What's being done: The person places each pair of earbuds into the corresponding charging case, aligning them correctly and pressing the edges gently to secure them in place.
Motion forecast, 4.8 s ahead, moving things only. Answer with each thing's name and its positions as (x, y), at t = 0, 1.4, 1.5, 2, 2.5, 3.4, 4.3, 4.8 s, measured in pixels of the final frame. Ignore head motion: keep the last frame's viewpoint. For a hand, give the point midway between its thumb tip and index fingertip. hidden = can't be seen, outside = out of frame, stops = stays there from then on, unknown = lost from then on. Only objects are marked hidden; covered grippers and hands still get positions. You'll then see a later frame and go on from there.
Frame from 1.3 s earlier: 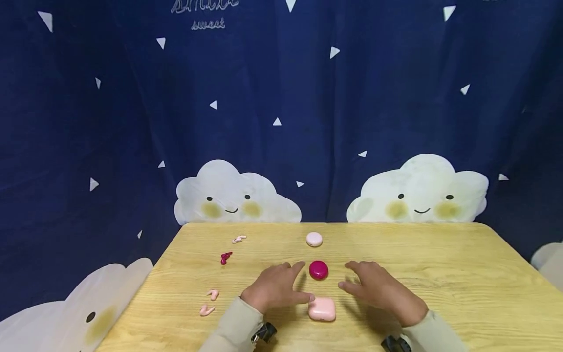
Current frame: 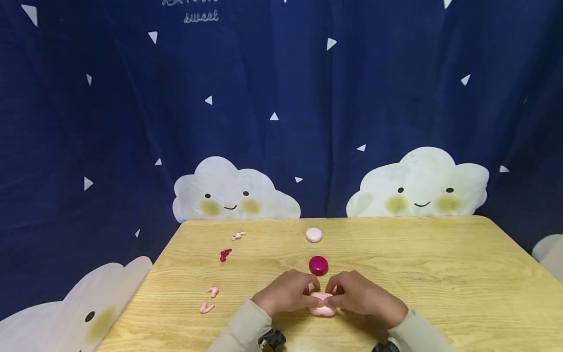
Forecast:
pink rectangular charging case: (323, 305) (320, 303) (320, 303) (321, 294) (319, 284) stops
left hand: (323, 298) (320, 297) (320, 297) (321, 289) (316, 277) stops
right hand: (328, 301) (328, 298) (327, 297) (329, 288) (329, 279) stops

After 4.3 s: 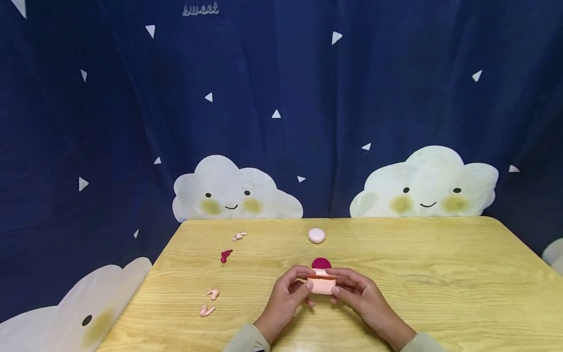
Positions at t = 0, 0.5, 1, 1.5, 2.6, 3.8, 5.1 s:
left hand: (317, 277) (317, 277) (313, 278) (314, 279) (315, 277) (225, 282) (207, 306)
right hand: (332, 281) (333, 280) (332, 280) (331, 285) (330, 292) stops

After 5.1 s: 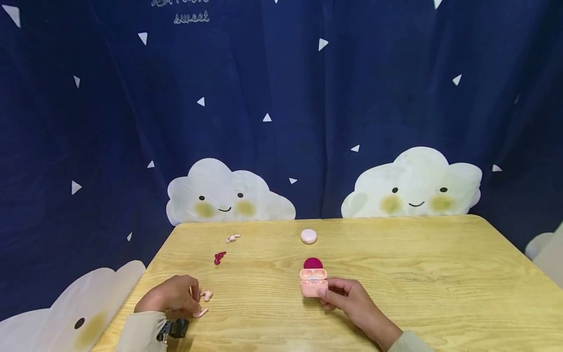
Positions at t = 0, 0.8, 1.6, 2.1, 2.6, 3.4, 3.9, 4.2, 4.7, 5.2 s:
pink earbud: (201, 313) (200, 315) (230, 277) (255, 263) (275, 260) (283, 262) (294, 270) (299, 275) (302, 278) (304, 280)
left hand: (200, 307) (204, 311) (231, 278) (258, 266) (278, 262) (289, 264) (298, 273) (303, 277) (306, 280) (307, 281)

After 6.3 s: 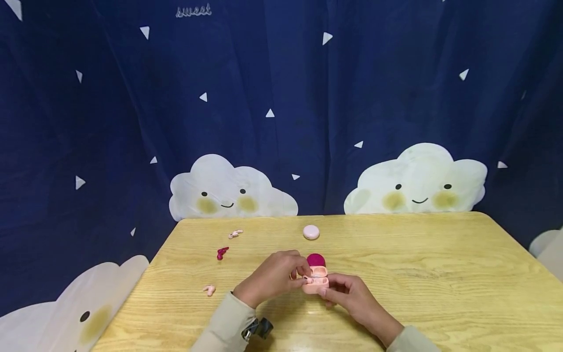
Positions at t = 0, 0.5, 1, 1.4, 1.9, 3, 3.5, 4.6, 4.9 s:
left hand: (310, 279) (309, 279) (309, 278) (304, 273) (287, 267) (225, 265) (216, 282) (213, 291) (214, 291)

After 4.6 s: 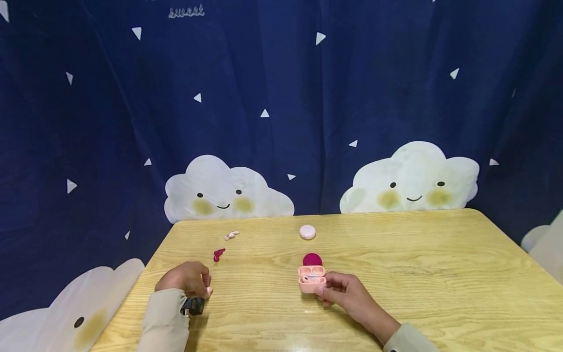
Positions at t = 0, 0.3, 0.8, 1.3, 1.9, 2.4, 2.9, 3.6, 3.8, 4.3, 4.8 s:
pink earbud: (208, 290) (209, 289) (212, 282) (225, 270) (241, 259) (253, 250) (270, 244) (285, 245) (288, 247) (297, 252) (302, 256)
left hand: (210, 293) (211, 293) (214, 285) (227, 273) (244, 262) (257, 255) (272, 249) (290, 248) (293, 250) (301, 255) (310, 261)

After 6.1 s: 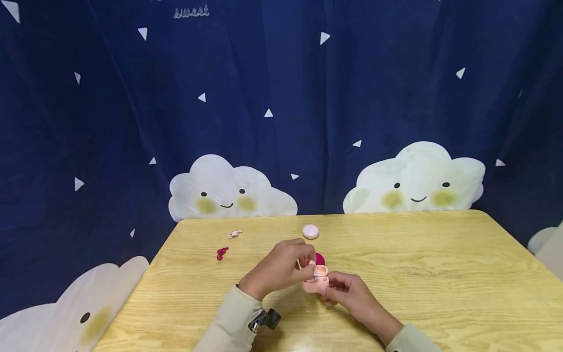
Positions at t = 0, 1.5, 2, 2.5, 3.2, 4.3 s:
pink earbud: (312, 263) (322, 273) (323, 275) stops
left hand: (314, 266) (325, 273) stops

